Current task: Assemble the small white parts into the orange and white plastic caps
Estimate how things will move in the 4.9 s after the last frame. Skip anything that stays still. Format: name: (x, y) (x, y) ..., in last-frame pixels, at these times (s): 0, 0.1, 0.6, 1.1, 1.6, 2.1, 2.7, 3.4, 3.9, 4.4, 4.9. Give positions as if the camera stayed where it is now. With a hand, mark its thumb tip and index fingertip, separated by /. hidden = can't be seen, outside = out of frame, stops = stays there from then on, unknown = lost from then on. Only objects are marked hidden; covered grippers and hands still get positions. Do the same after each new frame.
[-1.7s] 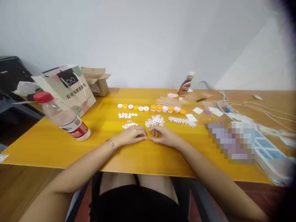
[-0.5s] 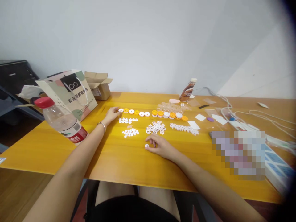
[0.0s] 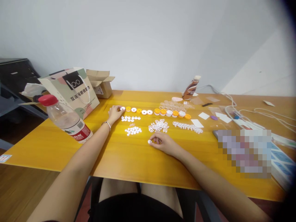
white round cap with center hole: (123, 109) (121, 107) (153, 129) (151, 139) (151, 139) (151, 141) (151, 141) (150, 141) (151, 141) (152, 138) (153, 135)
small white gear: hidden hidden hidden hidden hidden hidden hidden hidden (132, 124) (145, 131) (151, 138)
left hand: (124, 110)/(122, 109) (122, 108)/(120, 106) (149, 133)/(154, 124) (151, 142)/(156, 135) (151, 144)/(155, 136) (153, 147)/(154, 138) (131, 125)/(129, 127) (131, 124)/(129, 126) (131, 126)/(131, 126) (145, 131)/(144, 133) (150, 138)/(150, 138)
right hand: (150, 143)/(151, 142) (150, 142)/(151, 141) (151, 142)/(151, 141) (154, 146)/(153, 137) (154, 145)/(153, 136) (154, 145)/(154, 136) (154, 144)/(154, 137) (154, 144)/(154, 138) (154, 144)/(154, 138) (153, 143)/(153, 134) (153, 141)/(151, 137)

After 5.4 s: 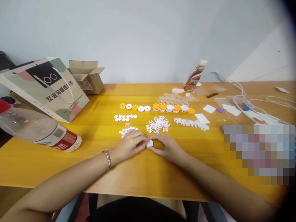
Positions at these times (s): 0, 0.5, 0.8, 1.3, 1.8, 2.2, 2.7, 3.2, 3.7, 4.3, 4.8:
left hand: (147, 143)/(147, 142) (146, 145)/(149, 143) (142, 145)/(149, 141) (143, 147)/(150, 142) (143, 149)/(150, 143) (143, 150)/(150, 143) (144, 151)/(150, 143) (145, 151)/(149, 144) (149, 143)/(148, 142) (144, 141)/(148, 138) (120, 133)/(121, 132)

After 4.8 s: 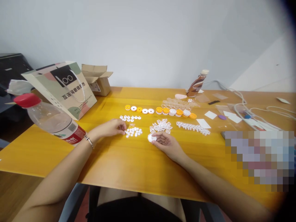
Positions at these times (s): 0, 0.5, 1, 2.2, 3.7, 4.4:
left hand: (125, 132)/(125, 131) (124, 130)/(124, 131) (128, 131)/(128, 130) (141, 137)/(145, 137) (136, 128)/(139, 126) (131, 133)/(131, 133)

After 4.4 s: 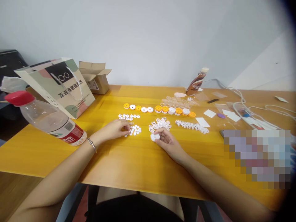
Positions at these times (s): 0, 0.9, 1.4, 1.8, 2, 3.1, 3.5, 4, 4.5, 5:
white round cap with center hole: (155, 136) (150, 138) (148, 141) (148, 141) (148, 141) (148, 141) (149, 140) (150, 139) (150, 138) (153, 135)
orange round cap: (158, 108) (158, 108) (158, 108) (158, 108) (158, 108) (158, 108) (158, 108) (159, 108) (150, 117) (146, 130)
left hand: (130, 132)/(130, 132) (144, 137)/(146, 136) (148, 138)/(148, 139) (148, 138)/(147, 139) (147, 139)/(147, 139) (148, 139)/(145, 138) (148, 127)/(145, 127) (162, 110)/(159, 105) (148, 116)/(151, 111) (143, 129)/(146, 125)
right hand: (156, 139)/(156, 134) (151, 142)/(151, 134) (148, 144)/(149, 137) (147, 144)/(149, 136) (147, 144)/(149, 137) (148, 144)/(149, 138) (149, 145)/(150, 135) (150, 145)/(150, 136) (151, 144)/(152, 134) (152, 140)/(154, 131)

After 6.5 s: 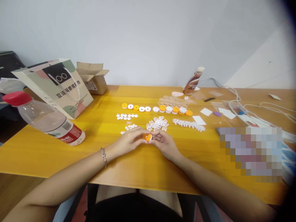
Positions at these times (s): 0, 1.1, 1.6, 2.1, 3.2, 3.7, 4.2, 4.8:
orange round cap: (148, 137) (148, 145) (150, 148) (153, 148) stops
small white plastic insert: (174, 121) (176, 121) (173, 122) (175, 117) (155, 133) (154, 133) (154, 136) (153, 136)
flat white perforated piece: hidden hidden hidden hidden (148, 128) (151, 129) (153, 133) (152, 132)
left hand: (146, 141)/(152, 133) (148, 149)/(154, 144) (152, 155)/(155, 146) (148, 137)/(150, 132) (147, 132)/(149, 131) (150, 132)/(151, 126) (150, 134)/(154, 132) (150, 132)/(154, 130)
right hand: (149, 141)/(152, 137) (176, 118)/(177, 118) (174, 121)/(176, 123) (174, 116)/(175, 119) (155, 132)/(157, 130) (155, 132)/(153, 130) (155, 132)/(152, 133) (155, 133)/(152, 134)

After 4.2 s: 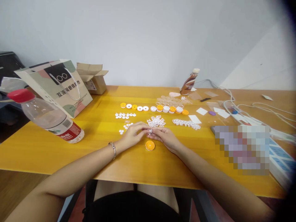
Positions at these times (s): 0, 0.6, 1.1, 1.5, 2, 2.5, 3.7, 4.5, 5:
small white plastic insert: (150, 133) (150, 133) (150, 133) (150, 133) (149, 133) (153, 127) (150, 131) stops
flat white perforated piece: (150, 130) (149, 129) (149, 129) (149, 129) (149, 130) (145, 126) (146, 124) (146, 127) (147, 127)
left hand: (147, 131)/(151, 129) (147, 130)/(151, 128) (147, 130)/(149, 126) (148, 130)/(148, 128) (148, 129)/(148, 130) (144, 124)/(147, 122) (146, 126)/(147, 123) (145, 128)/(147, 127) (147, 128)/(148, 125)
right hand: (152, 130)/(149, 131) (151, 130)/(149, 131) (150, 133)/(149, 132) (150, 133)/(148, 132) (151, 133)/(149, 133) (155, 128)/(155, 126) (154, 130)/(155, 131) (154, 128)/(157, 129) (152, 130)/(152, 128)

